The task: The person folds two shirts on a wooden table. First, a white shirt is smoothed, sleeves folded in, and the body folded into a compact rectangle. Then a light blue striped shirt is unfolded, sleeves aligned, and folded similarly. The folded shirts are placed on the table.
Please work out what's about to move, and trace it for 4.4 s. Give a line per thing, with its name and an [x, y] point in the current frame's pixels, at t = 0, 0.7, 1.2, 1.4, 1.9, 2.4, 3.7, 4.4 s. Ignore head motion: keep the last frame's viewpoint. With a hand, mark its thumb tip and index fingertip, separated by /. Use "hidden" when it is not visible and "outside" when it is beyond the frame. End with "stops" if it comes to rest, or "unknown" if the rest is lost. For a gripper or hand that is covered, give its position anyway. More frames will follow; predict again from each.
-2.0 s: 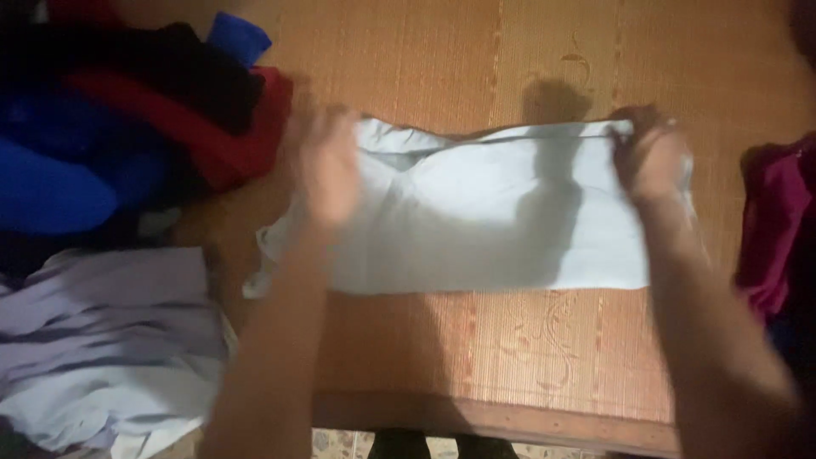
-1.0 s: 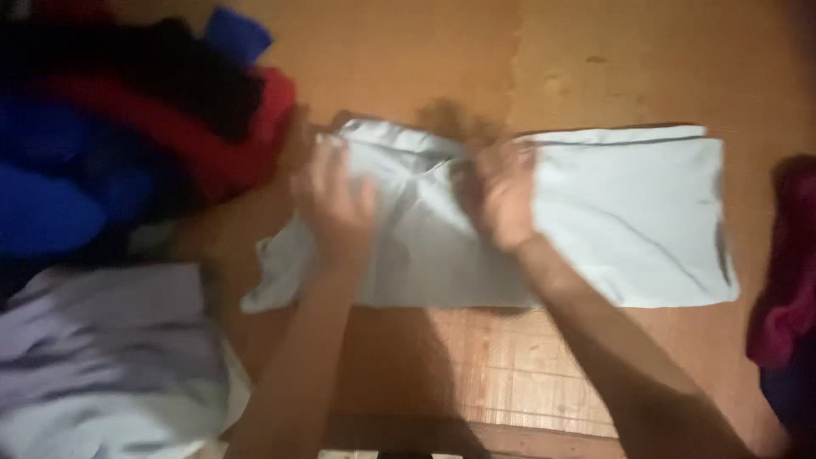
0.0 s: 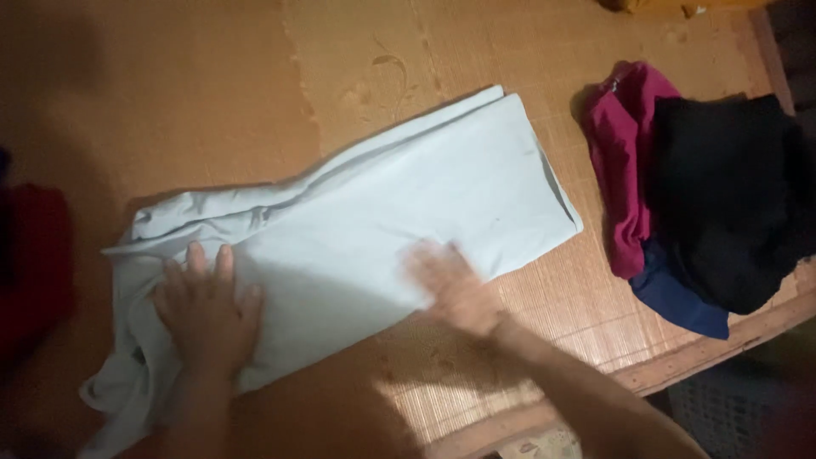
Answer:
white shirt: [344, 249] [360, 246] [352, 249] [360, 278] [384, 319] [279, 356] [254, 361] [285, 340]
left hand: [256, 289]/[227, 244] [244, 398]/[231, 386] [164, 394]/[162, 390] [159, 411]/[161, 398] [186, 438]/[195, 436] outside/[166, 447] [232, 399]/[193, 363] [234, 413]/[178, 390]
right hand: [421, 297]/[403, 267] [533, 255]/[523, 264] [537, 191]/[532, 187] [545, 281]/[570, 254] [572, 283]/[593, 278] [277, 377]/[260, 347] [274, 387]/[264, 330] [377, 312]/[373, 278]

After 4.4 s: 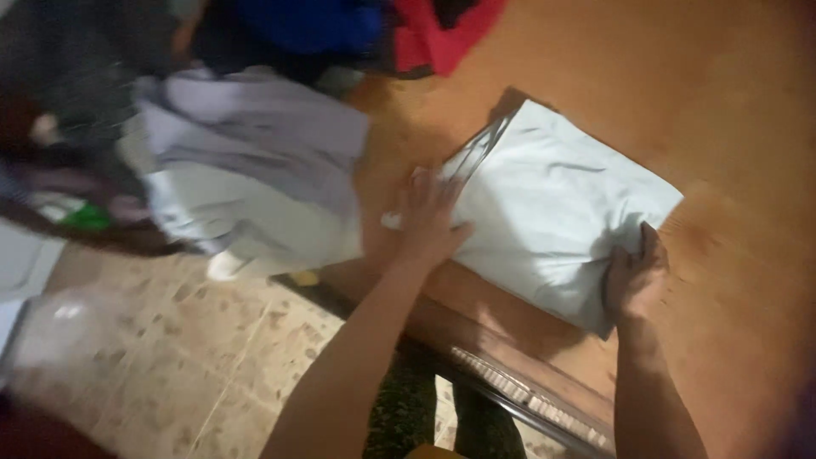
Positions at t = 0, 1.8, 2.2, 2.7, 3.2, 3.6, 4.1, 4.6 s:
white shirt: [555, 210] [759, 367] [750, 408] [793, 414] [801, 418] [806, 422] [814, 426] [814, 426]
light blue striped shirt: [249, 172] [249, 172] [249, 172] [249, 172] [249, 172] [251, 156] [477, 268] [604, 294]
left hand: [474, 224]/[462, 178] [740, 432]/[719, 404] outside [607, 411]/[616, 392] [493, 308]/[476, 277] [297, 218]/[296, 210] [458, 348]/[457, 328] [521, 272]/[544, 291]
right hand: [621, 253]/[643, 228] outside outside outside [600, 351]/[613, 337] [423, 319]/[424, 296] [577, 302]/[551, 287] [637, 351]/[654, 341]

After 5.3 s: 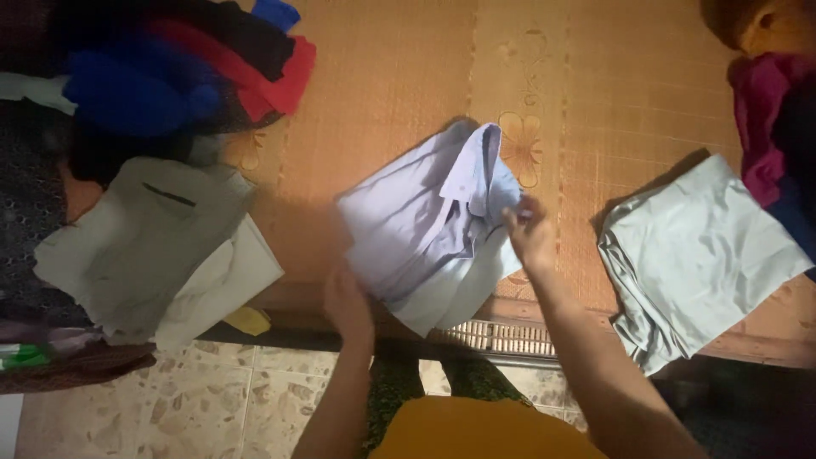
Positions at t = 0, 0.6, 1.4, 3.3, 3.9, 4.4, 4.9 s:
light blue striped shirt: [433, 229] [437, 227] [493, 195] [528, 113] [508, 120] [443, 165] [422, 162]
left hand: [344, 262]/[344, 257] [440, 190]/[432, 171] [521, 115]/[530, 84] outside [358, 170]/[366, 149] [266, 182]/[267, 163] [400, 314]/[391, 251]
right hand: [502, 216]/[516, 205] [500, 210]/[508, 190] [563, 158]/[571, 138] [759, 20]/[734, 28] [501, 275]/[499, 247] [366, 296]/[363, 291] [559, 204]/[587, 182]

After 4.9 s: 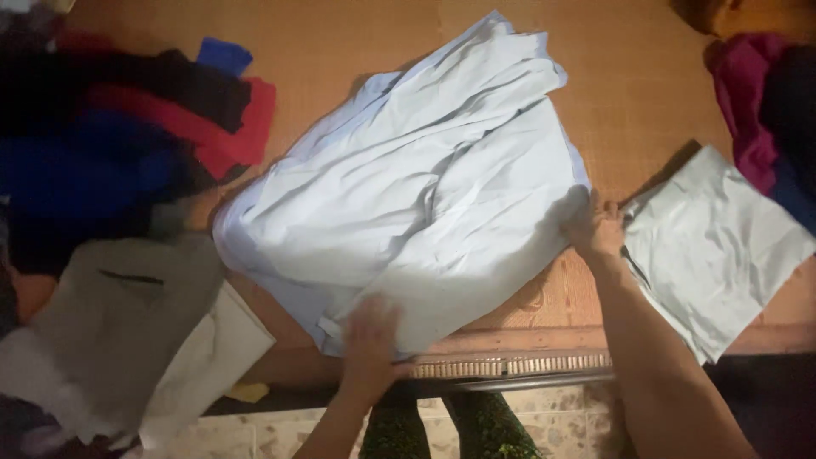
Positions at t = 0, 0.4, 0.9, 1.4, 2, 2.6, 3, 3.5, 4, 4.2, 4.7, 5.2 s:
light blue striped shirt: [414, 198] [414, 189] [392, 177] [390, 188] [396, 185] [418, 193] [424, 194] [414, 191] [419, 189] [423, 201] [417, 203] [416, 201]
left hand: [419, 369]/[399, 305] [369, 339]/[363, 311] [306, 263]/[294, 254] [295, 301]/[290, 292] [276, 303]/[272, 309] [297, 286]/[283, 310] [302, 297]/[287, 317] [283, 292]/[275, 306] [276, 261]/[277, 278] [283, 257]/[270, 263] [285, 269]/[270, 275] [279, 284]/[271, 290]
right hand: [565, 220]/[590, 193] [633, 149]/[618, 141] [525, 183]/[553, 151] [590, 309]/[582, 306] [546, 103]/[551, 103] [610, 185]/[616, 169] [549, 238]/[548, 226] [579, 104]/[593, 110] [486, 323]/[496, 300] [530, 407]/[533, 404] [573, 162]/[595, 141] [587, 163]/[592, 162]

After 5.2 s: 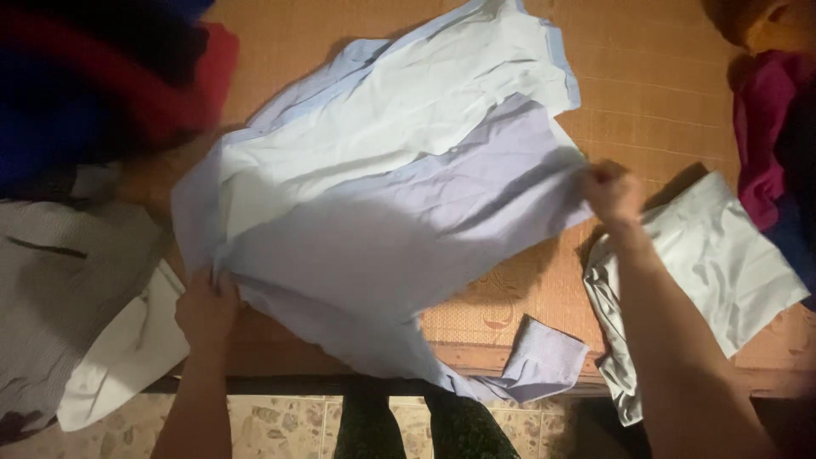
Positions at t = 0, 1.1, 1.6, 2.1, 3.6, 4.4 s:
light blue striped shirt: [389, 198] [408, 195] [391, 189] [395, 191] [406, 184] [403, 190]
left hand: [223, 274]/[215, 279] [238, 274]/[226, 273] [329, 264]/[316, 235] [328, 269]/[299, 228] stops
right hand: [582, 177]/[588, 177] [565, 140]/[578, 131] [386, 254]/[381, 208] [593, 180]/[620, 151] [576, 129]/[575, 124] [610, 196]/[626, 180]

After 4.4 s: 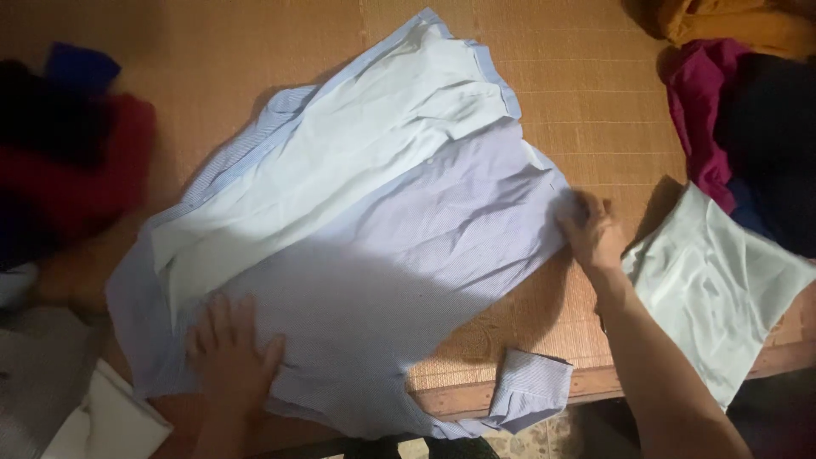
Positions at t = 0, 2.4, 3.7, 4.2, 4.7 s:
light blue striped shirt: [351, 242] [347, 241] [345, 244] [342, 237] [365, 258]
left hand: [280, 338]/[245, 301] [209, 271]/[204, 268] [191, 266]/[194, 263] [202, 276]/[199, 271] [205, 310]/[210, 301]
right hand: [565, 211]/[578, 193] [420, 59]/[424, 50] [410, 72]/[408, 67] [418, 50]/[417, 53] [503, 214]/[507, 206]

